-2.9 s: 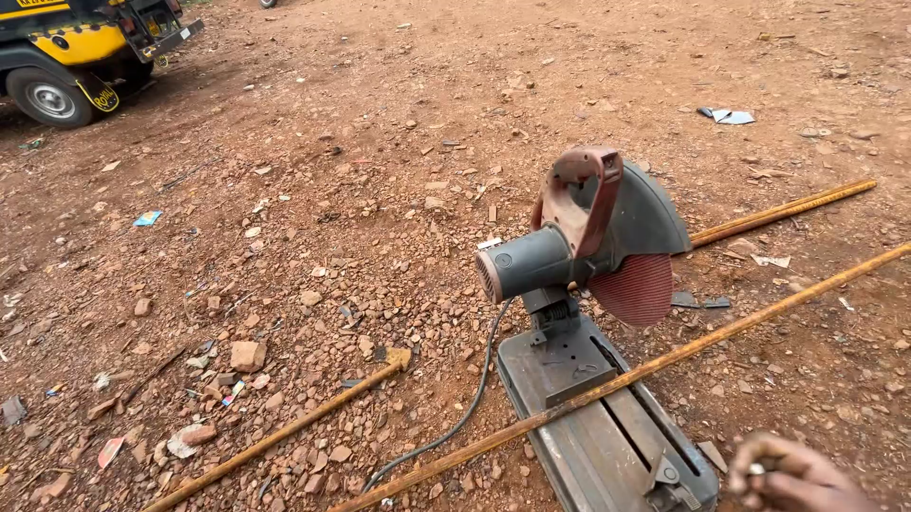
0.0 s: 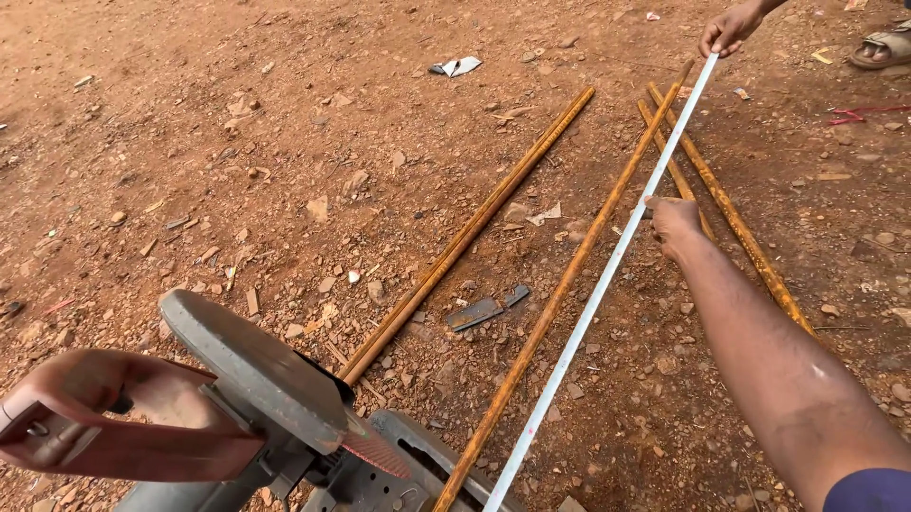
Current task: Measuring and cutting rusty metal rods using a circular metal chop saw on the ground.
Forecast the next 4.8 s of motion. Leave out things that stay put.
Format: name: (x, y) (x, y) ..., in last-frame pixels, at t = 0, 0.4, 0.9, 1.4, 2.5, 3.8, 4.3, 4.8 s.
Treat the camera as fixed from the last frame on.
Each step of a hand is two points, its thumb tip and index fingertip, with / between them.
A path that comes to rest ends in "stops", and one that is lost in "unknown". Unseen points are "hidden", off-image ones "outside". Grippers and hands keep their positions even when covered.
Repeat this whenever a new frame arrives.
blue and white tape measure: (601, 292) (543, 375) (455, 500) outside outside outside outside outside
right hand: (647, 202)/(648, 208) (613, 256)/(611, 264) (604, 402)/(597, 402) outside/(556, 496) (428, 499)/(426, 481) outside outside outside

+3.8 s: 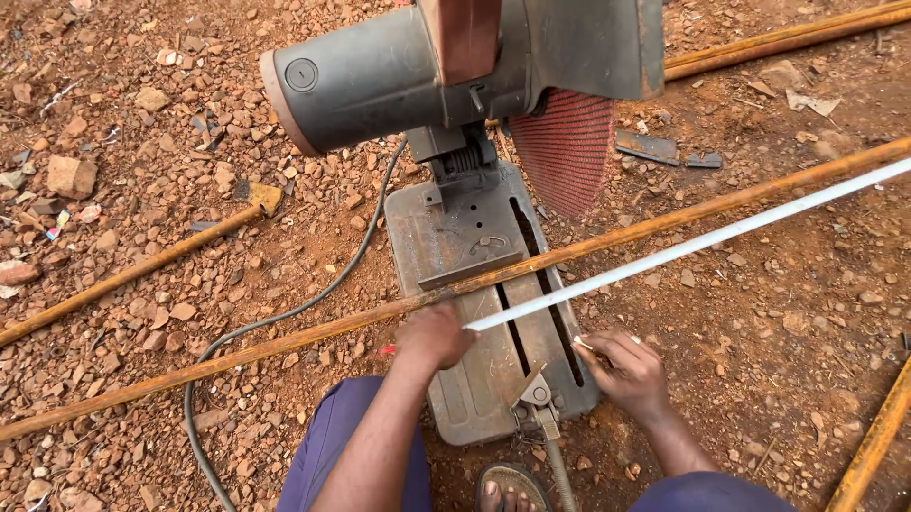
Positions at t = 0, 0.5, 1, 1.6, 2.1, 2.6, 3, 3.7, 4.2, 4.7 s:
long rusty metal rod: (406, 304) (406, 304) (406, 304) (406, 304) (406, 304) (372, 296) (332, 247) (329, 261) (326, 275) (293, 290)
blue and white tape measure: (438, 338) (497, 343) (470, 350) (457, 361) (429, 363) (400, 364) stops
small white chalk piece: (581, 343) (594, 400) (606, 386) (625, 385) (636, 407) (627, 393) stops
grey chop saw with red handle: (477, 78) (477, 78) (477, 78) (477, 78) (477, 78) (477, 78) (477, 78) (477, 78) (477, 78) (492, 128)
left hand: (475, 330)/(448, 323) (517, 334)/(505, 336) (494, 338)/(478, 341) (493, 353)/(484, 357) (450, 380)/(424, 346) (326, 344)/(301, 332) (327, 335)/(308, 334) (344, 330)/(324, 320) (346, 324)/(327, 322) (344, 318)/(326, 324)
right hand: (581, 351)/(585, 344) (588, 403)/(591, 392) (600, 392)/(604, 381) (617, 393)/(620, 383) (643, 401)/(646, 396) (648, 251)/(637, 214) (658, 240)/(669, 236) (669, 239)/(670, 200) unknown

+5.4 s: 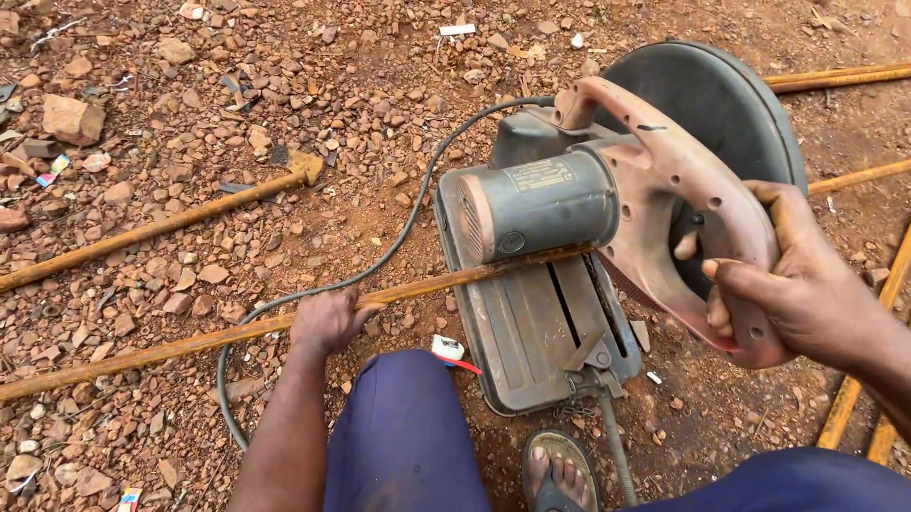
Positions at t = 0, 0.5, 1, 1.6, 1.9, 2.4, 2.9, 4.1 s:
long rusty metal rod: (391, 294) (393, 295) (396, 294) (388, 294) (357, 306) stops
grey chop saw with red handle: (633, 199) (634, 199) (640, 194) (643, 194) (634, 190) (626, 187) (617, 191) (636, 196)
left hand: (382, 307)/(354, 299) (381, 307)/(352, 306) (378, 311)/(351, 298) (388, 304)/(374, 284) (461, 289)/(441, 274) (462, 285)/(446, 271) stops
right hand: (725, 267)/(733, 197) (718, 264)/(725, 195) (724, 259)/(725, 188) (713, 256)/(717, 189) (704, 233)/(705, 174) (700, 248)/(707, 179) (698, 256)/(709, 190) (704, 285)/(704, 209)

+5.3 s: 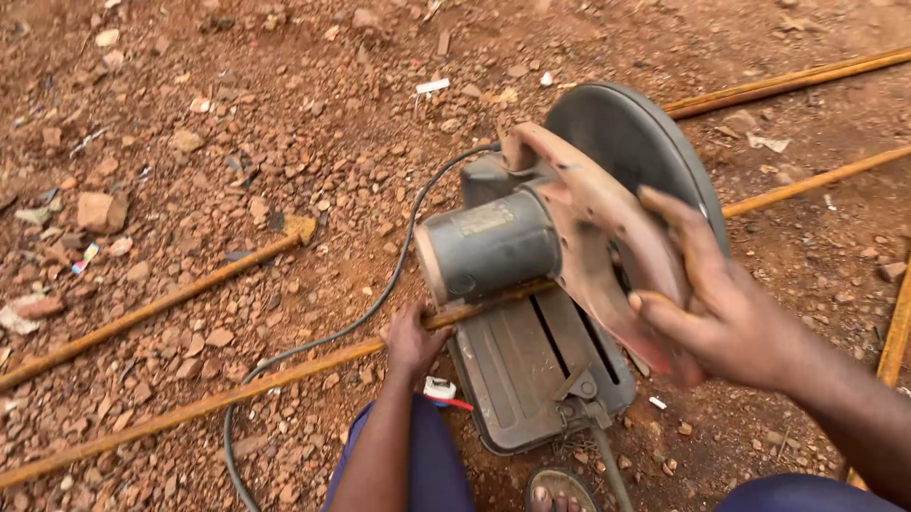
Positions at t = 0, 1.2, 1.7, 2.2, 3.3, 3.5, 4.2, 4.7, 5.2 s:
long rusty metal rod: (299, 371) (408, 345) (441, 335) (483, 322) (380, 342) (415, 325) (492, 299) (492, 299) (480, 309)
shorter rusty metal rod piece: (811, 182) (749, 146) (833, 243) (847, 278) hidden hidden (810, 340) stops
blue and white tape measure: (438, 388) (438, 388) (438, 388) (438, 388) (438, 388) (438, 388) (470, 371) (495, 337) (495, 337)
small white chalk piece: (656, 402) (656, 402) (656, 402) (656, 402) (656, 402) (656, 402) (656, 402) (662, 396) (655, 431)
grey chop saw with red handle: (576, 228) (567, 107) stops
left hand: (452, 332)/(431, 313) (344, 363)/(331, 367) unknown
right hand: (638, 295)/(645, 197) (592, 222)/(589, 201) (746, 373)/(732, 368) (680, 489)/(670, 482) (657, 438)/(638, 427) (636, 448)/(624, 438) (666, 426)/(671, 407) (660, 409)/(666, 393) (651, 443)/(647, 425)

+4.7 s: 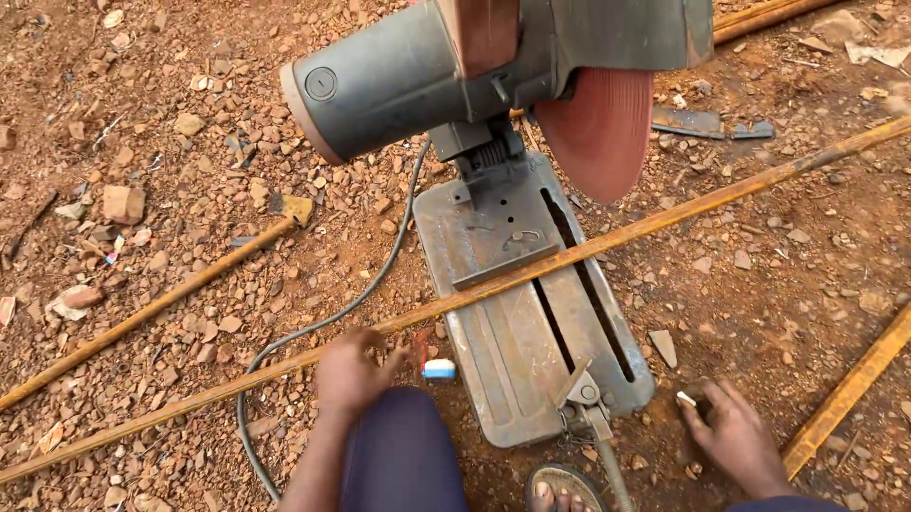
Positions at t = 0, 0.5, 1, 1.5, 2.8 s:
blue and white tape measure: (438, 370) (438, 370) (438, 370) (434, 350) (504, 423)
small white chalk piece: (686, 398) (671, 438) (656, 439) (631, 424) hidden
left hand: (406, 352)/(379, 344) (336, 358)/(321, 355) (432, 320)/(398, 302) (430, 353)/(444, 326) (496, 386)/(493, 381)
right hand: (688, 410)/(698, 391) (671, 450)/(668, 428) (658, 446)/(661, 429) (640, 429)/(641, 415) (548, 385)/(550, 390)

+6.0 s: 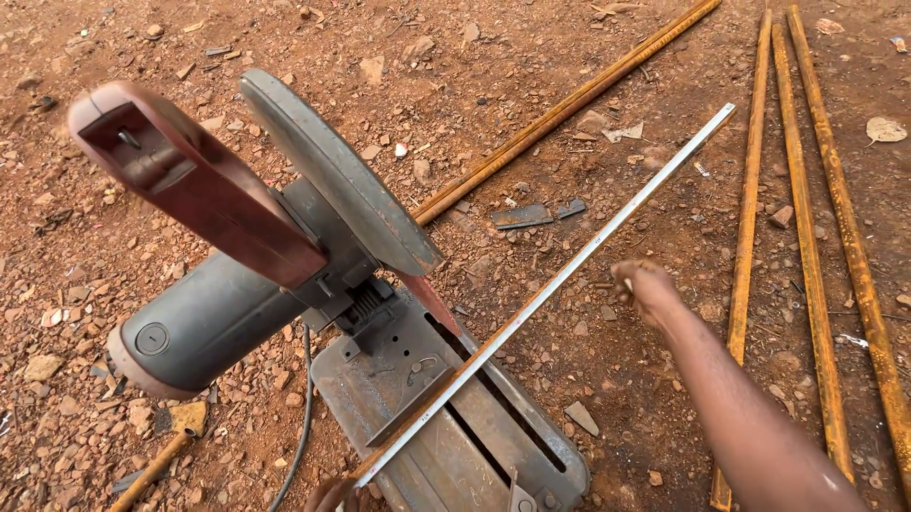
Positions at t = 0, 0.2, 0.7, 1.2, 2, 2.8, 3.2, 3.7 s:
blue and white tape measure: (349, 491) (334, 498) outside outside outside outside outside outside
small white chalk piece: (628, 284) (620, 301) (600, 344) (579, 388) (573, 375) (533, 403) (500, 477) (497, 499)
left hand: (357, 486)/(352, 477) (345, 493)/(340, 479) (324, 496)/(322, 484) (331, 492)/(323, 487) outside outside unknown
right hand: (618, 275)/(615, 268) (603, 330)/(597, 327) (600, 369)/(594, 363) (583, 377)/(576, 377) (573, 382)/(570, 374) (532, 409)/(531, 403) (500, 486)/(501, 478) (493, 508)/(493, 493)

